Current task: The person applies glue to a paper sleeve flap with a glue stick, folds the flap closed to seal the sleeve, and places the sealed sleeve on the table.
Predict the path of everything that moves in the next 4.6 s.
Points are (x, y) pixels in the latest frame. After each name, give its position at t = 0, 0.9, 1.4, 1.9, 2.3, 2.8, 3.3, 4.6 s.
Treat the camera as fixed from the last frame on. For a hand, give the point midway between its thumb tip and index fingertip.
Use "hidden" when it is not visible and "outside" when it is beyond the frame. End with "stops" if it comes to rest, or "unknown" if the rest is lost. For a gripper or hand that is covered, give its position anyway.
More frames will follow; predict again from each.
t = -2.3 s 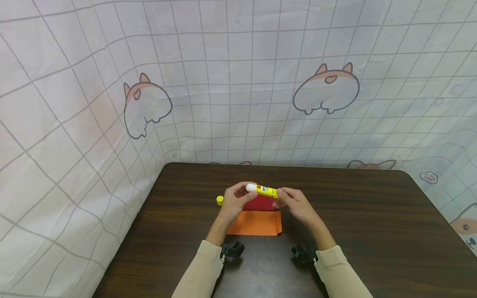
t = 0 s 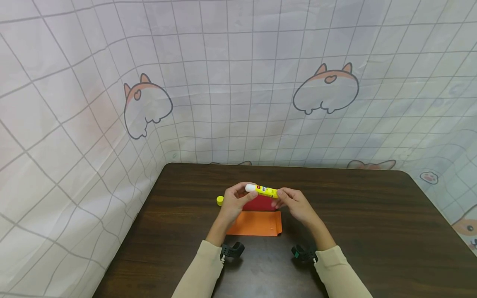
yellow glue stick: (263, 190) (263, 191) (264, 191) (267, 192) (270, 193) (275, 195) (280, 199) (280, 204)
left hand: (255, 188) (256, 189) (257, 190) (259, 193) (262, 195) (260, 195) (258, 210) (261, 217)

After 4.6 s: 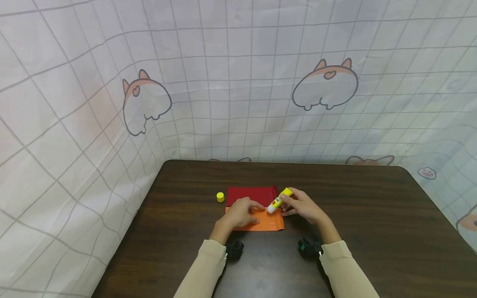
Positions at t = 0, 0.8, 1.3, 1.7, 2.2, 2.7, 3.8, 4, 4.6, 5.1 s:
yellow glue stick: (279, 200) (279, 201) (279, 199) (279, 202) (278, 205) (277, 210) (277, 212) (277, 212) (278, 209) (277, 205)
right hand: (278, 195) (276, 198) (277, 197) (276, 198) (276, 201) (274, 206) (274, 210) (273, 210) (274, 208) (273, 204)

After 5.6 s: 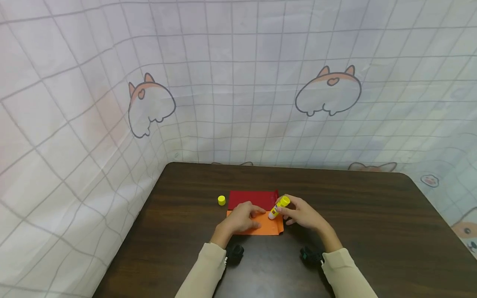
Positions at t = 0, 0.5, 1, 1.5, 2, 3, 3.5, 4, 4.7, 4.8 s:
yellow glue stick: (279, 208) (279, 208) (279, 209) (280, 211) (280, 211) (279, 219) (280, 217) (280, 211) (281, 207) (281, 206)
right hand: (274, 206) (275, 205) (276, 207) (276, 208) (277, 210) (276, 215) (276, 215) (276, 209) (276, 205) (276, 205)

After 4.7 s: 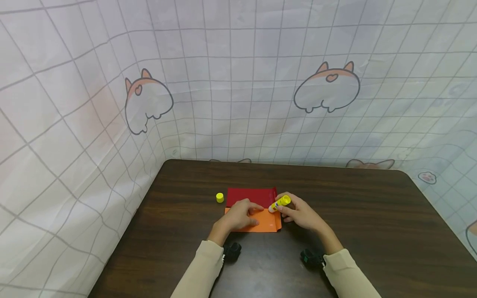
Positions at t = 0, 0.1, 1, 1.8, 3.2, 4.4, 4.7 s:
yellow glue stick: (279, 204) (279, 204) (278, 204) (278, 207) (277, 214) (278, 206) (279, 205)

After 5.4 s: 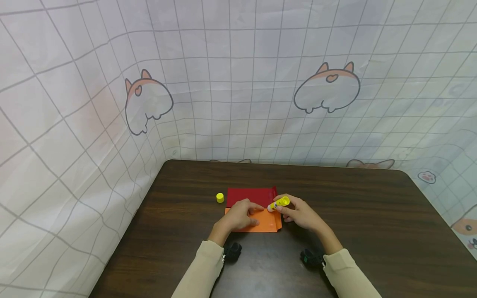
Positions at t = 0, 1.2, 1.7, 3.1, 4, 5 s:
yellow glue stick: (279, 204) (277, 214) (277, 216) (278, 207) (278, 204) (278, 211)
right hand: (273, 203) (274, 211) (273, 214) (274, 205) (273, 204) (275, 209)

